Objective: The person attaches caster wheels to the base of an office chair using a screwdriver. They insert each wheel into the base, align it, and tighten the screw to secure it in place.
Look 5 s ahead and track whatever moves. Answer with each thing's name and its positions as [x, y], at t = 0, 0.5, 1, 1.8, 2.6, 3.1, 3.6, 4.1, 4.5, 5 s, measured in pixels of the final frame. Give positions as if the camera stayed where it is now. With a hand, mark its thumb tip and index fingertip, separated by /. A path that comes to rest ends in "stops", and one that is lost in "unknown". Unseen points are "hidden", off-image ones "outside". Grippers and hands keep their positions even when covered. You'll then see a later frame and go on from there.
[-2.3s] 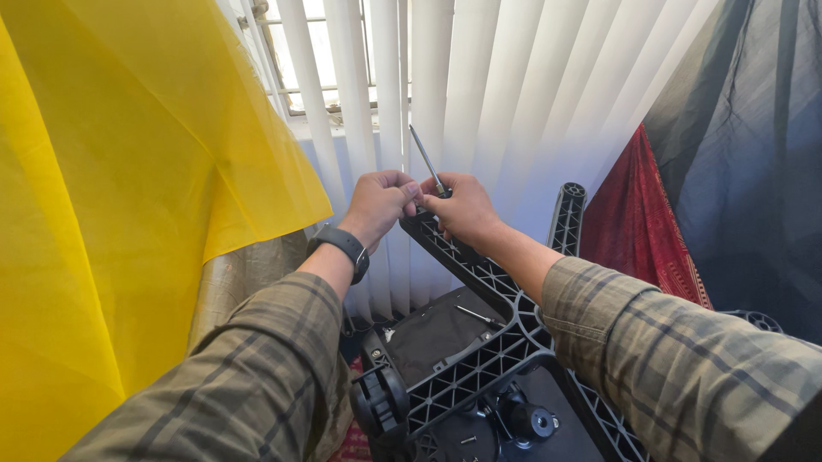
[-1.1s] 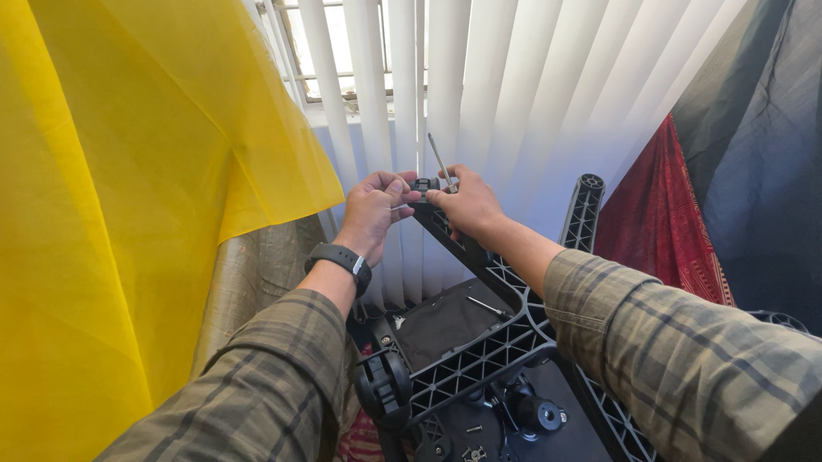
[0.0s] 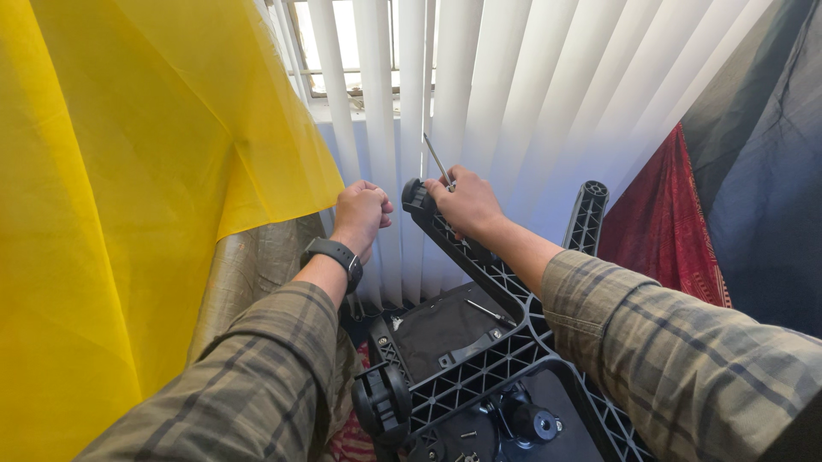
black-handled screwdriver: [452, 187] [459, 191] [461, 239] [489, 325] [526, 338] [580, 359] [565, 351] [537, 342] [523, 332] [513, 328]
black five-arm chair base: [555, 327] [564, 328] [558, 330] [556, 288] [562, 286] [552, 285] [558, 278] [557, 278] [550, 275] [541, 277]
black twin-wheel caster: [417, 196] [426, 204] [539, 157] stops
left hand: [380, 196]/[385, 196] [367, 245]/[360, 234] [388, 258]/[378, 234] [462, 324]/[443, 285] [425, 341]/[425, 309] [405, 274]/[410, 260] [453, 318]/[448, 317] [432, 364]/[421, 359] [433, 391]/[427, 386] [439, 384]/[421, 371]
right hand: [427, 183]/[442, 190] [438, 183]/[445, 187] [433, 243]/[453, 256] [458, 313]/[474, 313] [488, 331]/[508, 326] [532, 365]/[558, 364] [522, 366]/[561, 351] [489, 347]/[531, 338] [481, 349]/[512, 347] [478, 352]/[503, 349]

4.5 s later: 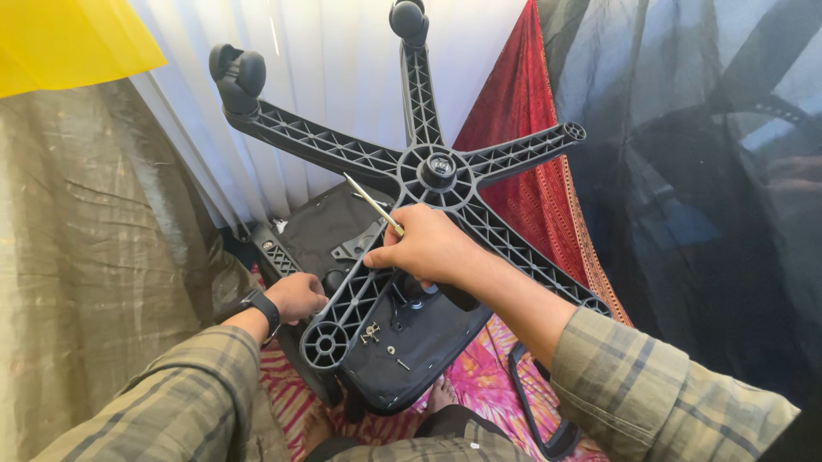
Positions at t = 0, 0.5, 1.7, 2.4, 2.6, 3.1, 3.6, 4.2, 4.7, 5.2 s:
black-handled screwdriver: [411, 240] [400, 237] [404, 259] [407, 269] [407, 269] [411, 289] [408, 302] [404, 290] [408, 282] [402, 276]
black five-arm chair base: [437, 175] [427, 178] [438, 190] [468, 199] [470, 199] [462, 190] [455, 202] [457, 192] [459, 195] [459, 206]
black twin-wheel caster: [334, 282] [327, 286] [282, 259] [383, 302] [377, 300] [358, 351] [317, 376] [329, 347] [332, 347] [326, 327]
left hand: [325, 302]/[319, 298] [332, 292]/[312, 282] [281, 247]/[271, 237] [344, 275]/[317, 219] [303, 264]/[291, 259] [325, 304]/[347, 306] [335, 303]/[361, 298] [330, 303]/[351, 296] [307, 264]/[341, 299] [300, 258]/[337, 291]
right hand: [367, 264]/[400, 256] [364, 268]/[390, 260] [355, 270]/[375, 266] [331, 242]/[342, 273] [325, 245]/[338, 276] [323, 306]/[365, 300] [337, 305]/[368, 293] [348, 328]/[357, 275] [348, 329]/[371, 274] [333, 314]/[381, 282]

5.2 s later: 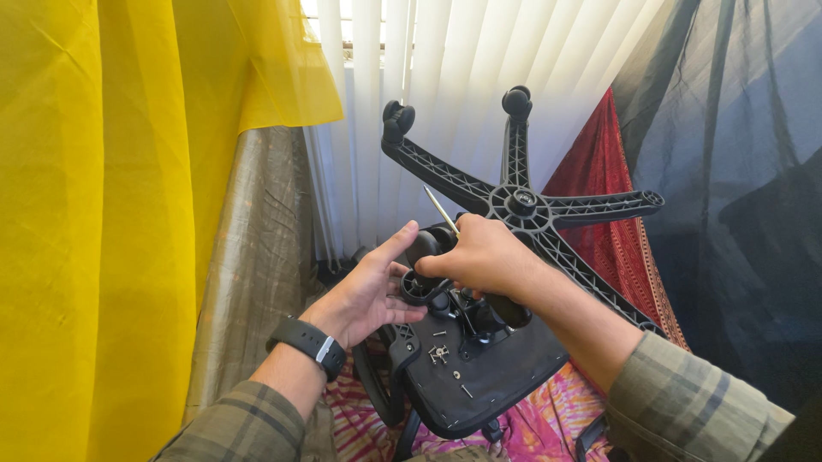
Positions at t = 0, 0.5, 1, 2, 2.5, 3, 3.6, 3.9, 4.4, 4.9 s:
black-handled screwdriver: [473, 253] [461, 249] [470, 260] [462, 270] [461, 287] [454, 271] [454, 284] [445, 287] [444, 284] [464, 260]
black twin-wheel caster: [432, 248] [421, 247] [425, 256] [418, 252] [424, 254] [419, 255] stops
left hand: [408, 226]/[421, 268] [430, 252]/[428, 266] [430, 257]/[434, 268] [418, 266]/[429, 269] [418, 271]/[428, 275] [418, 275]/[427, 277] [410, 258]/[422, 275] [398, 259]/[415, 284] [407, 251]/[422, 268] [409, 254]/[420, 266]
right hand: [423, 269]/[456, 260] [411, 279]/[440, 243] [430, 235]/[420, 253] [423, 255]/[420, 269] [424, 259]/[422, 274] [421, 263]/[419, 270] [417, 263]/[423, 274] [406, 262]/[408, 274] [404, 260]/[410, 266] [421, 229]/[433, 252]

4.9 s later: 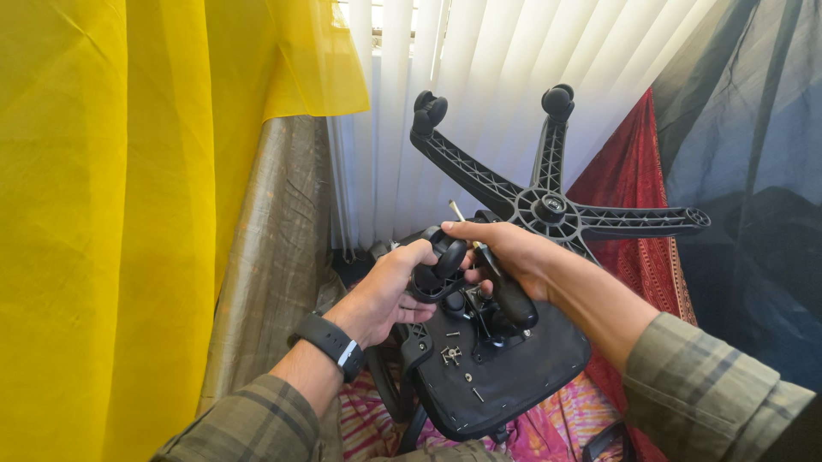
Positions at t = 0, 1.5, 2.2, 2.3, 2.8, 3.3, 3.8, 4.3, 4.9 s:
black-handled screwdriver: [489, 263] [470, 312] [468, 313] [471, 314] [473, 313] [470, 314] [477, 312] [475, 313] [469, 320]
black twin-wheel caster: [439, 254] [445, 272] [449, 274] [451, 274] [452, 274] [447, 276] [450, 269] [448, 276] [441, 277]
left hand: [434, 253]/[443, 266] [426, 261]/[433, 270] [425, 265]/[431, 275] [427, 265]/[433, 277] [429, 265]/[435, 276] [429, 260]/[432, 271] [433, 254]/[427, 292] [431, 261]/[429, 291] [424, 263]/[415, 280]
right hand: [447, 228]/[458, 252] [445, 253]/[428, 271] [441, 257]/[425, 274] [446, 256]/[430, 271] [444, 257]/[435, 268] [446, 260]/[434, 261] [457, 256]/[437, 275] [450, 260]/[443, 272] [442, 263]/[430, 284]

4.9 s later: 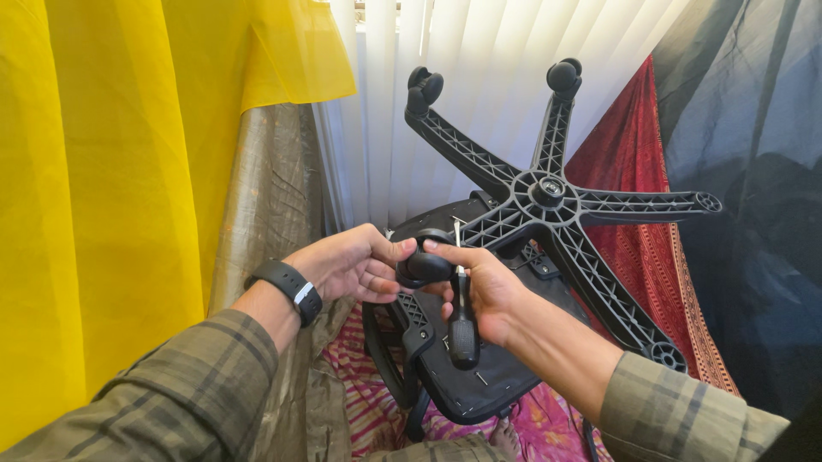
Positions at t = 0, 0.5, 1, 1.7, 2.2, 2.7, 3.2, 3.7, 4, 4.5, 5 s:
black-handled screwdriver: [461, 299] [459, 323] [496, 353] [506, 338] [497, 328] [500, 324] [492, 328] [510, 313] [542, 313] [634, 339] [644, 338]
black five-arm chair base: [546, 196] [544, 183] [523, 187] [523, 187] [523, 187] [523, 187] [523, 187] [523, 187] [523, 187] [537, 200] [532, 203]
black twin-wheel caster: [429, 257] [393, 235] stops
black twin-wheel caster: hidden hidden [461, 280] [438, 277] [430, 273] [425, 277] [447, 300] [479, 291] [517, 285] [599, 302] [604, 303]
left hand: [414, 243]/[405, 261] [382, 215]/[382, 240] [417, 277]/[422, 286] [431, 294]/[429, 277] [439, 292]/[440, 272] [434, 297]/[421, 274] [459, 287]/[447, 296] [474, 268]/[487, 282] [494, 263]/[512, 281] [575, 300]/[584, 326] [550, 315]/[574, 334]
right hand: [431, 242]/[420, 264] [440, 280]/[425, 301] [472, 332]/[472, 343] [485, 338]/[487, 347] [476, 330]/[479, 335] [479, 325]/[482, 331] [463, 332]/[473, 328] [468, 294]/[485, 293] [490, 294]/[519, 287] [607, 293]/[596, 302] [621, 295]/[610, 292]

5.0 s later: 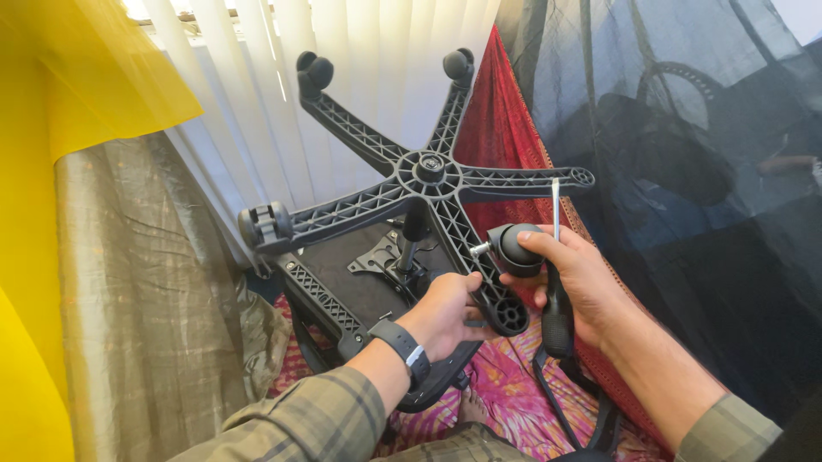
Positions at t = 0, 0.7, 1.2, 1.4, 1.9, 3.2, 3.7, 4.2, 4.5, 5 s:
black-handled screwdriver: [556, 269] [461, 254] [370, 211] [356, 210] [352, 211] [390, 267] [382, 276] [376, 285] [386, 285] [379, 274]
black twin-wheel caster: [516, 249] [414, 246] [331, 226] [319, 227] [321, 236] [334, 242] [334, 254] [331, 255] [331, 253] [294, 215]
left hand: [475, 275]/[501, 286] [319, 236]/[335, 247] [296, 234]/[317, 241] [290, 221]/[313, 239] [304, 210]/[320, 229] [317, 230]/[324, 270] [320, 242]/[327, 257] [318, 240]/[328, 255] [321, 236]/[331, 250] [277, 201]/[285, 207]
right hand: [527, 237]/[519, 237] [418, 240]/[410, 229] [326, 230]/[336, 201] [308, 239]/[321, 192] [321, 256]/[318, 192] [340, 222]/[331, 255] [343, 233]/[337, 253] [334, 236]/[331, 260] [351, 237]/[358, 256] [342, 263]/[348, 244]

